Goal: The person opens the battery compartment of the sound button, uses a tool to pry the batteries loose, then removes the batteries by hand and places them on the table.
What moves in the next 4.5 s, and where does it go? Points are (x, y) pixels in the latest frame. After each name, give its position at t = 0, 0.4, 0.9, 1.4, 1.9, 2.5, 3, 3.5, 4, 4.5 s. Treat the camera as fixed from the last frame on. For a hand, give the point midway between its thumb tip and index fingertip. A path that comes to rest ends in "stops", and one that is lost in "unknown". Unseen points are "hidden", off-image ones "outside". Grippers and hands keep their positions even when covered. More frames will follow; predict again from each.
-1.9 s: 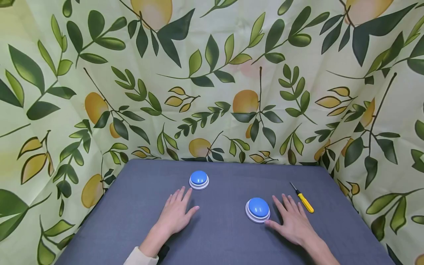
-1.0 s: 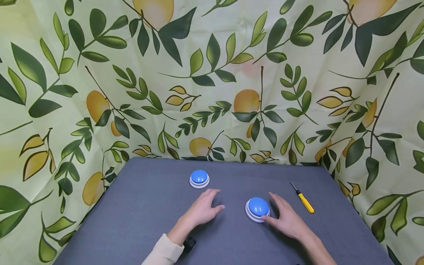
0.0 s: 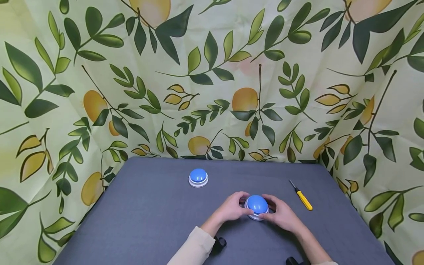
blue and white sound button: (256, 207) (257, 207) (254, 205) (243, 203) (234, 200) (230, 192) (231, 184) stops
left hand: (254, 206) (256, 207) (254, 204) (242, 201) (234, 203) (228, 193) (228, 184) (227, 182) (228, 182) (233, 186)
right hand: (263, 208) (263, 208) (260, 204) (250, 201) (241, 198) (238, 189) (242, 182) (239, 184) stops

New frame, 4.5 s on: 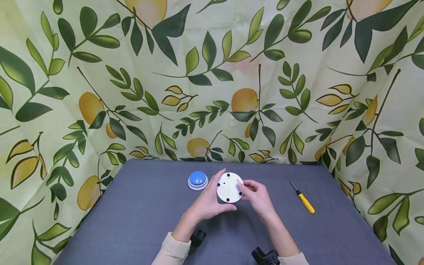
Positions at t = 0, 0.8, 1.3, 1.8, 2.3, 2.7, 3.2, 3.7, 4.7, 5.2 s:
small white battery cover: (235, 183) (234, 183) (233, 185) (235, 186) (233, 185) (231, 183) (238, 179) (241, 171) (254, 174) (256, 178)
right hand: (238, 187) (238, 186) (236, 187) (237, 188) (237, 188) (236, 185) (240, 180) (248, 170) (260, 173) (262, 177)

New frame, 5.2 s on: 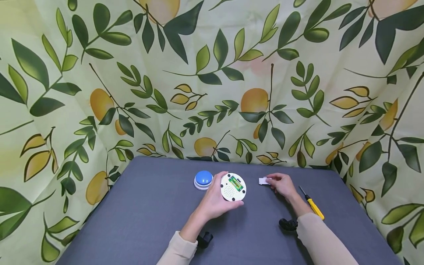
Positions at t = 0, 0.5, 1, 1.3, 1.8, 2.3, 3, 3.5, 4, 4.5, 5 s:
right hand: (269, 180) (270, 181) (274, 181) (277, 181) (281, 186) (296, 197) (315, 208) (320, 210) (323, 210) (325, 201) (323, 198)

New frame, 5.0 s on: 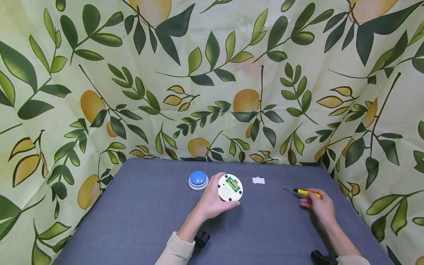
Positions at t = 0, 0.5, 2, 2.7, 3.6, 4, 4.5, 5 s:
yellow-handled screwdriver: (301, 192) (289, 191) (264, 181) (263, 180) (262, 186) stops
right hand: (313, 193) (297, 192) (271, 182) (268, 181) (268, 184) stops

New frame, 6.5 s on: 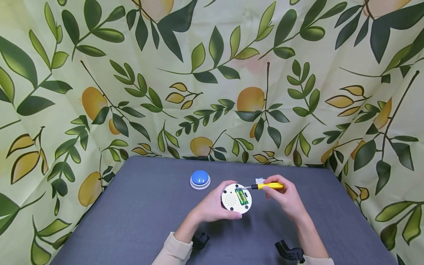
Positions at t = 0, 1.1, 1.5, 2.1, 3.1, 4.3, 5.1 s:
yellow-handled screwdriver: (261, 186) (264, 192) (262, 190) (261, 189) (263, 191) (262, 188) (280, 188)
right hand: (268, 187) (270, 191) (269, 187) (268, 190) (270, 190) (270, 188) (290, 189)

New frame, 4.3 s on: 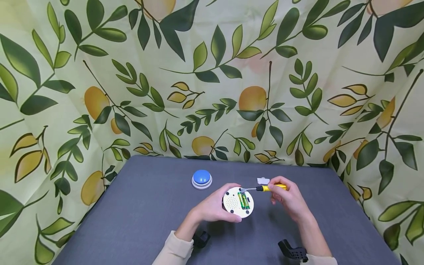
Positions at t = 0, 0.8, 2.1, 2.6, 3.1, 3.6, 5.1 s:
yellow-handled screwdriver: (265, 188) (283, 188) (307, 197) (307, 198) (310, 201) stops
right hand: (272, 187) (292, 189) (316, 203) (317, 201) (299, 193) (279, 196) (249, 208)

